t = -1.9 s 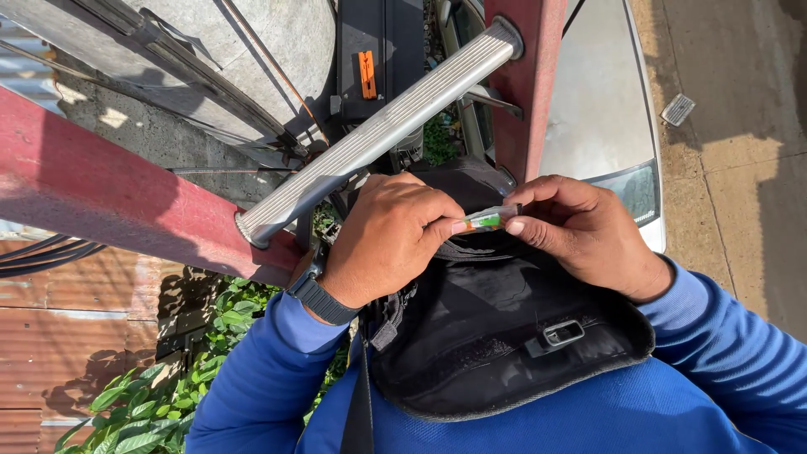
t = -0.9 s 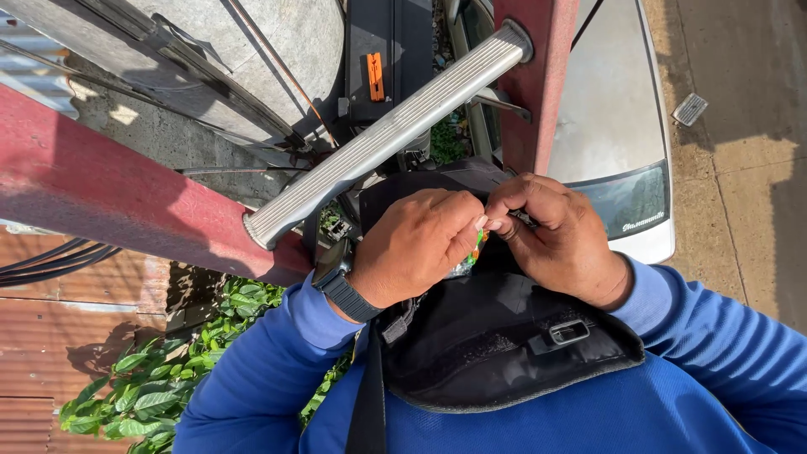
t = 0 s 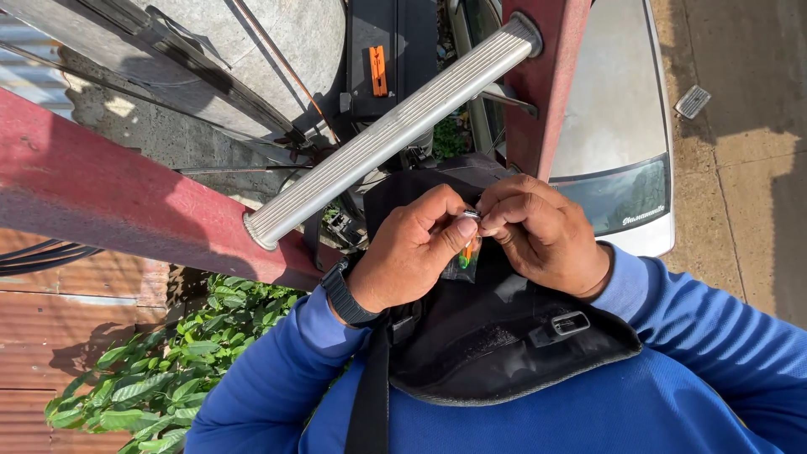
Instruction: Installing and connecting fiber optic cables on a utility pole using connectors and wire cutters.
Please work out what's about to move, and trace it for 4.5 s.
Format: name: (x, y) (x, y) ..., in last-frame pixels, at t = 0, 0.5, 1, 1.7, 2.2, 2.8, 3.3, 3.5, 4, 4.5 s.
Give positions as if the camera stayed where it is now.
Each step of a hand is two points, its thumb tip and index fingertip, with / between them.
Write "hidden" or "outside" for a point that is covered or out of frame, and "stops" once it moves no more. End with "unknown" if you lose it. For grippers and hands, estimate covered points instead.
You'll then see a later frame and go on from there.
clear plastic packet with green connector: (464, 251) (458, 251) (456, 251) (455, 254) (459, 254) (456, 253) (465, 235) (462, 233) (464, 238) (459, 243)
small orange connector cap: (469, 250) (461, 247) (460, 249) (459, 251) (461, 256) (458, 254) (465, 245) (468, 241) (475, 231) (474, 225)
left hand: (478, 228)/(469, 232) (463, 218)/(462, 227) (462, 221)/(459, 228) (464, 220)/(461, 225) (473, 230)/(470, 231) (470, 229)/(467, 226) (474, 246)/(471, 191) (469, 252)/(475, 189) (471, 245)/(470, 215) (472, 233)/(466, 226)
right hand: (480, 224)/(493, 222) (494, 239)/(500, 235) (500, 236)/(511, 226) (496, 249)/(500, 231) (487, 245)/(488, 219) (488, 248)/(483, 221) (491, 243)/(489, 229) (490, 245)/(486, 229) (487, 244)/(482, 227) (488, 242)/(486, 222)

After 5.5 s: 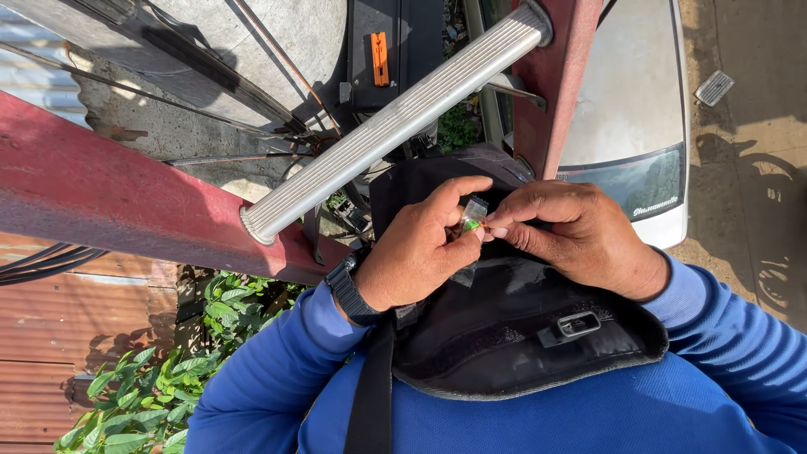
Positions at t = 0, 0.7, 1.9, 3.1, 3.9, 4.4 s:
clear plastic packet with green connector: (472, 227) (472, 231) (489, 230) hidden hidden hidden
small orange connector cap: (484, 226) (486, 230) (517, 238) (587, 208) (555, 230) hidden
left hand: (481, 236)/(484, 191) (483, 243)/(488, 165) (490, 250)/(495, 160) (475, 200)/(472, 202) (508, 209)/(523, 186) (549, 219)/(564, 185)
right hand: (503, 236)/(490, 224) (501, 230)/(489, 219) (519, 259)/(525, 233) (589, 229)/(599, 213) (557, 248)/(556, 234) (555, 199)/(555, 187)

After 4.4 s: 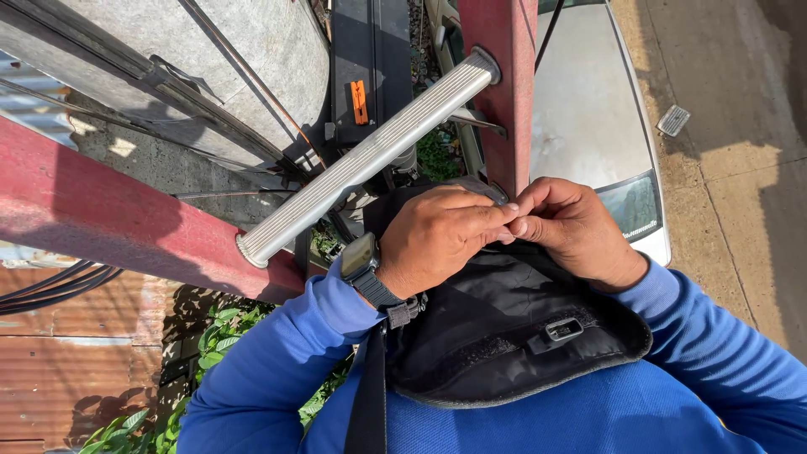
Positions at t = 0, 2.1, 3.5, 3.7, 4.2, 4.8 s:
left hand: (510, 237)/(519, 208) (388, 170)/(389, 161) (347, 66)/(338, 45) outside (396, 18)/outside outside
right hand: (519, 222)/(518, 212) outside outside outside outside outside

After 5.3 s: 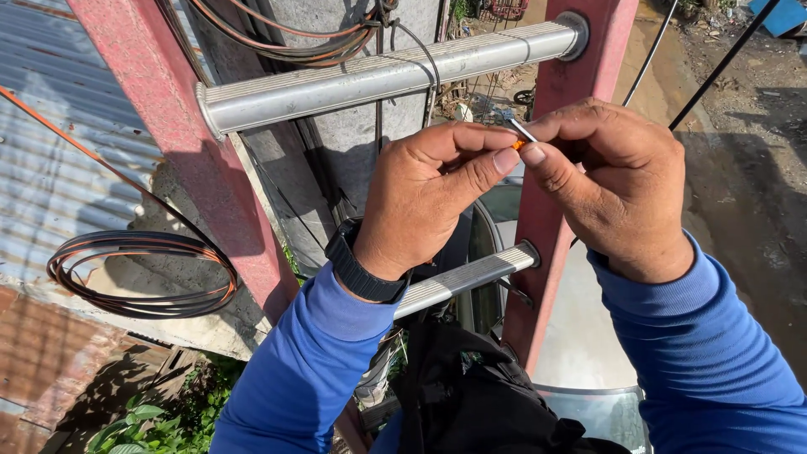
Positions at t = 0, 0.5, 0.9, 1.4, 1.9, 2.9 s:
small orange connector cap: (518, 145) (524, 147) (507, 131) (515, 147) (528, 167) (537, 177)
thin gray fiber optic cable: (535, 140) (557, 130) (532, 150) (527, 158) (539, 177) (544, 183)
left hand: (506, 157)/(513, 139) (511, 158)/(528, 135) (501, 146)/(516, 113) (509, 156)/(512, 135) (519, 174)/(524, 157) (525, 187)/(529, 169)
right hand: (524, 149)/(535, 137) (551, 152)/(559, 129) (534, 168)/(543, 145) (537, 167)/(534, 150) (555, 183)/(535, 172) (553, 196)/(530, 185)

